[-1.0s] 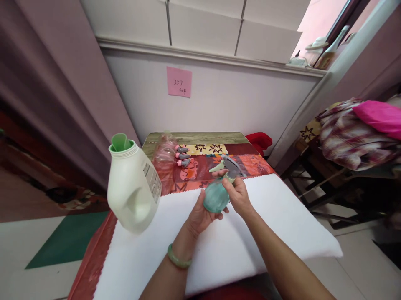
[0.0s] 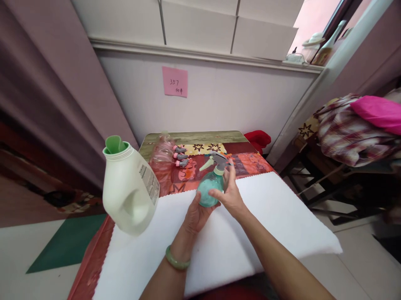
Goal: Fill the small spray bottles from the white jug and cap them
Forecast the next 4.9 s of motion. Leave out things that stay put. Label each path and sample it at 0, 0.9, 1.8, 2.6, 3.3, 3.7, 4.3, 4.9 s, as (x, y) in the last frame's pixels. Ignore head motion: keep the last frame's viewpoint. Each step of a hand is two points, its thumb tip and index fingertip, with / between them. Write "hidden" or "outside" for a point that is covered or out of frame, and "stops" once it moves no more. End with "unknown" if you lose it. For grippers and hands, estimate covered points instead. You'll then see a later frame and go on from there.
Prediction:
teal spray bottle: (211, 187) (235, 170) hidden (251, 150) stops
clear pink bottle: (162, 164) (162, 164) (162, 164) (162, 164) (162, 161) (189, 172) (201, 183) (215, 192)
grey and pink spray head: (182, 163) (182, 163) (182, 163) (182, 163) (179, 161) (216, 163) (220, 159) (240, 166)
left hand: (200, 189)/(209, 183) (211, 188)/(215, 188) (222, 197)/(219, 194) (210, 190)/(213, 192) (212, 192)/(217, 195) (181, 186)/(195, 182) (197, 188)/(199, 182) (222, 201)/(209, 192)
right hand: (207, 189)/(222, 162) (229, 172)/(236, 164) unknown

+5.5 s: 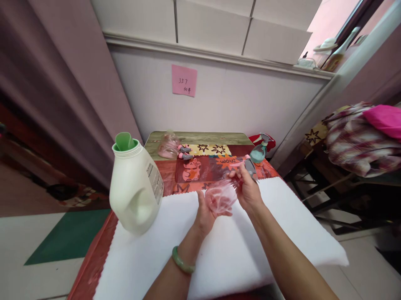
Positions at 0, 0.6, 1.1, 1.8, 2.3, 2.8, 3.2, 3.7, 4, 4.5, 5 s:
clear pink bottle: (221, 196) (223, 192) (221, 192) (222, 192) (222, 196) (203, 182) (203, 181) (196, 182) (216, 181) (221, 184) (219, 180)
grey and pink spray head: (248, 166) (250, 164) (251, 166) (253, 167) (257, 159) (293, 143) (261, 175) (259, 181) stops
left hand: (199, 189)/(220, 191) (206, 188)/(222, 193) (214, 194)/(213, 185) (224, 204)/(210, 183) (207, 187)/(225, 199) (188, 184)/(204, 182) (210, 191)/(202, 179) (209, 186)/(188, 179) (226, 190)/(207, 177) (229, 194)/(213, 178) unknown
right hand: (241, 162)/(240, 176) (244, 160)/(240, 175) (245, 161)/(239, 175) (248, 162)/(242, 176) (253, 157)/(246, 171) (274, 146)/(281, 152) (262, 182)/(265, 177) (260, 189)/(266, 177) (260, 189)/(264, 178) (260, 189)/(263, 180) (260, 189)/(261, 182)

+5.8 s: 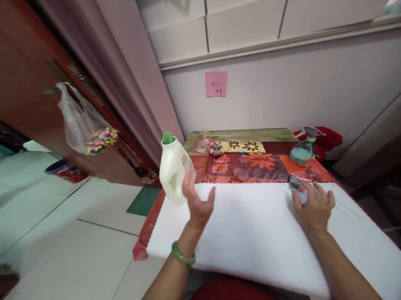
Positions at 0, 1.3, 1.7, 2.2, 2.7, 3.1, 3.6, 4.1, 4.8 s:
white jug with green spout: (176, 171) (179, 195) (184, 194) (178, 197) (178, 187) (182, 178) (182, 173) stops
left hand: (214, 188)/(195, 174) (175, 183)/(169, 188) (176, 189)/(168, 181) (182, 218)/(177, 208) (182, 202)/(173, 188) (187, 189)/(178, 176) (191, 181)/(180, 168) (194, 178)/(181, 162) (195, 175)/(179, 159)
right hand: (294, 192)/(299, 184) (199, 189)/(195, 174) (202, 191)/(199, 176) (208, 182)/(201, 176) (219, 170)/(209, 171) (226, 164)/(217, 164) (231, 163)/(222, 161) stops

